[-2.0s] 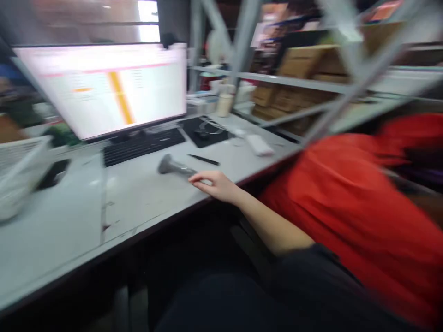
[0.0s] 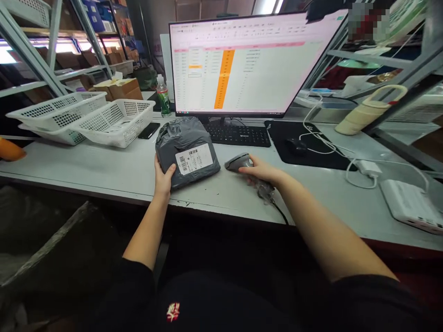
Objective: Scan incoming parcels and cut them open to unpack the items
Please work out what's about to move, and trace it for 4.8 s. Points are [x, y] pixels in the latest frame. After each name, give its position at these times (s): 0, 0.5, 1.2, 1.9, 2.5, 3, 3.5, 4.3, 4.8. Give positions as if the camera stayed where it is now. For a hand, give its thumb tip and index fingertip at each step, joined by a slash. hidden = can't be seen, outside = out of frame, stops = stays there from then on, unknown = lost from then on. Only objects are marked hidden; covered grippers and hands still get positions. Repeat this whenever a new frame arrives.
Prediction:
gray barcode scanner: [251, 172] [215, 188] [250, 180] stops
dark gray plastic mailer: [187, 153] [185, 150] [173, 153] [177, 155] [175, 148] [191, 179] [186, 186] [188, 168] [181, 178]
black utility knife: [292, 182] [292, 182] hidden hidden [290, 168] [237, 154] [220, 165] [223, 132] [210, 158]
left hand: [176, 164]/[158, 152] [176, 167]/[158, 153] [168, 168]/[145, 159] [168, 167]/[148, 159] [168, 171]/[145, 159] [163, 204]/[177, 201] [183, 179]/[181, 163] [187, 178]/[181, 150] [154, 154]/[153, 156]
right hand: [237, 170]/[240, 161] [215, 204]/[210, 165] [246, 154]/[244, 158] [244, 143]/[242, 144] [284, 174]/[282, 166] [222, 162]/[224, 161] [211, 176]/[212, 172] [203, 139]/[210, 130] [197, 165]/[198, 166]

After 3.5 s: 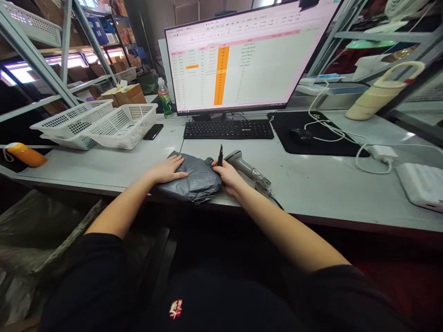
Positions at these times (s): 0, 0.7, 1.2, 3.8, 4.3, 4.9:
dark gray plastic mailer: [190, 180] [188, 160] [183, 172] [183, 175] [183, 177] [190, 176]
black utility knife: [220, 158] [223, 125] [212, 151] [202, 143] [197, 159] [204, 153]
left hand: [186, 174]/[184, 159] [188, 170]/[181, 145] [157, 151]/[157, 153] unknown
right hand: [212, 169]/[213, 165] [199, 133]/[206, 123] [198, 158]/[200, 159] [191, 156]/[196, 153] [192, 165]/[194, 162] [202, 159]/[194, 154]

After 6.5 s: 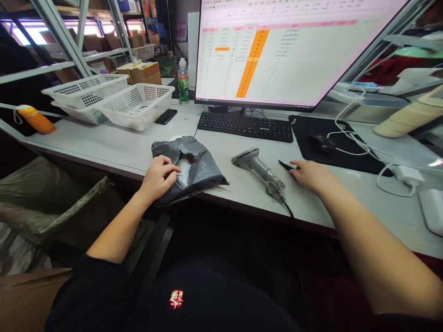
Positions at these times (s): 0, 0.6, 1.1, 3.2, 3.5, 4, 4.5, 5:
dark gray plastic mailer: [188, 168] [183, 164] [192, 164] [152, 161] [152, 164] [157, 172] [160, 181] [148, 193]
black utility knife: [288, 168] [310, 181] stops
white plastic mailer: [183, 172] [186, 181] [192, 180] [196, 164] [198, 168] [207, 173] [195, 163] [195, 177]
left hand: [175, 172]/[180, 172] [183, 198]/[168, 196] [156, 189]/[153, 191] [163, 151]/[167, 162] [172, 166]/[166, 167] [160, 173]/[160, 178] [165, 165]/[166, 160] [151, 166]/[148, 179]
right hand: [286, 160]/[285, 159] [200, 186]/[206, 185] [225, 181]/[232, 184] [188, 202]/[187, 202] [187, 194]/[191, 174] [238, 168]/[247, 170] [232, 144]/[235, 147] [217, 206]/[224, 205]

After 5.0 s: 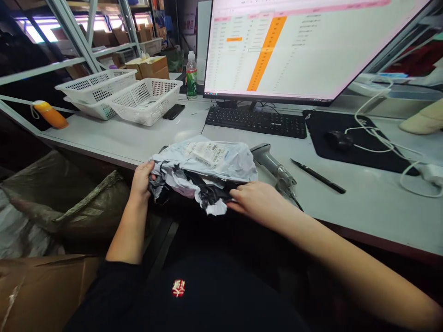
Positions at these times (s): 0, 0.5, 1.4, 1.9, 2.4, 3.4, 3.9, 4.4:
gray barcode scanner: [273, 166] [273, 166] [273, 166] hidden hidden [272, 162] [286, 144] [279, 160]
dark gray plastic mailer: [158, 185] [168, 171] [180, 176] [191, 177] [123, 154] [140, 155] stops
white plastic mailer: [204, 171] [217, 169] [228, 172] [228, 168] [119, 135] [167, 131] stops
light blue flat box: hidden [218, 182] [217, 173] [216, 167] [244, 139] [202, 161] stops
left hand: [160, 159]/[157, 172] [182, 173]/[180, 168] [189, 173]/[188, 171] [191, 160]/[190, 155] [106, 148]/[71, 131] [156, 152]/[145, 136] stops
right hand: [225, 200]/[233, 199] [233, 182]/[238, 192] [225, 181]/[221, 159] [233, 172]/[213, 149] [283, 136]/[287, 130] [262, 160]/[266, 145] [271, 151]/[262, 125] [269, 149]/[267, 147]

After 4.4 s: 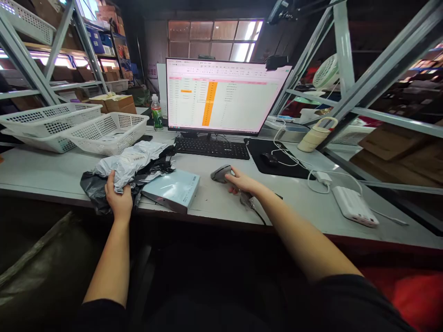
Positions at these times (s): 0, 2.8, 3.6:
light blue flat box: [172, 189] [172, 168] [182, 190]
right hand: [225, 172]/[224, 170] [187, 184]/[190, 182] [203, 192]/[204, 202]

